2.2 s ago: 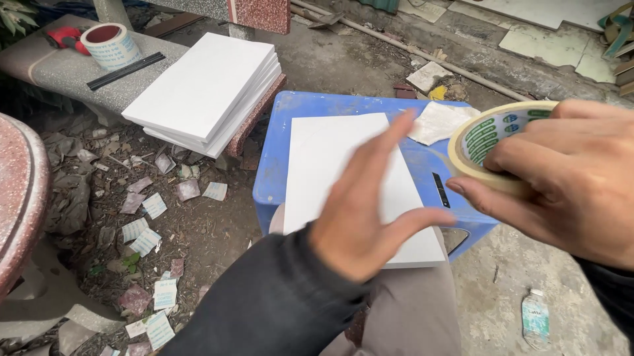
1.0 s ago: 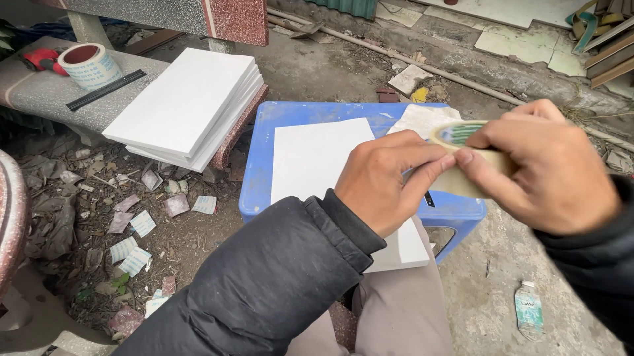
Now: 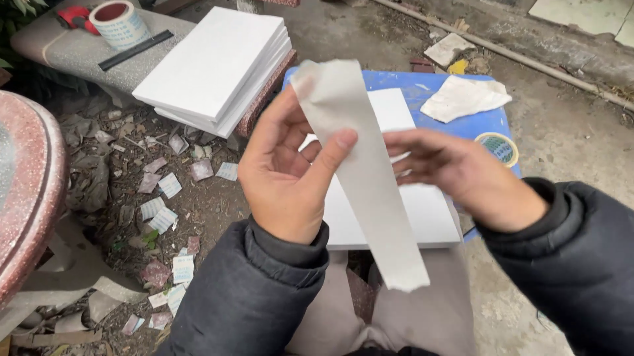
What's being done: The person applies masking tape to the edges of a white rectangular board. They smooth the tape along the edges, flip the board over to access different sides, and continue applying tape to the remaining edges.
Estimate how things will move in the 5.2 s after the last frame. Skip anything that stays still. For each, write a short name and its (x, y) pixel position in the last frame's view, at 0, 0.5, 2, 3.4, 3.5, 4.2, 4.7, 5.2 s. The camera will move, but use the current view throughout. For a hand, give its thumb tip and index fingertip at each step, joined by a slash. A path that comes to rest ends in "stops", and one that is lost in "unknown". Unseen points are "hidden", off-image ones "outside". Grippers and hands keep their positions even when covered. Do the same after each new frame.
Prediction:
strip of masking tape: (365, 173) (302, 281) (365, 250) stops
left hand: (349, 137)/(304, 84) (276, 264)/(221, 247) (278, 238)/(276, 239) (279, 237)/(276, 231) stops
right hand: (433, 174)/(382, 140) (358, 292)/(357, 294) (432, 254)/(436, 237) (436, 248)/(439, 239) stops

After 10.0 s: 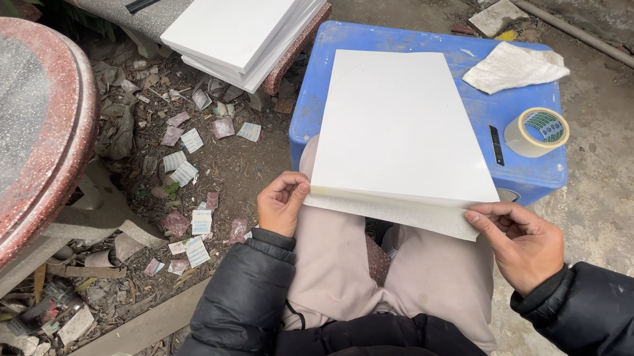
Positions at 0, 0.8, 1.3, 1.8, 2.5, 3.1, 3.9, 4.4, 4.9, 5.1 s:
left hand: (308, 184)/(307, 183) (307, 189)/(300, 175) (308, 189)/(306, 188) (302, 187)/(304, 188) (302, 188)/(303, 189) (307, 184)/(308, 184) (310, 193)/(310, 182) (317, 200)/(312, 187) (314, 189)/(318, 183) (316, 188)/(321, 184)

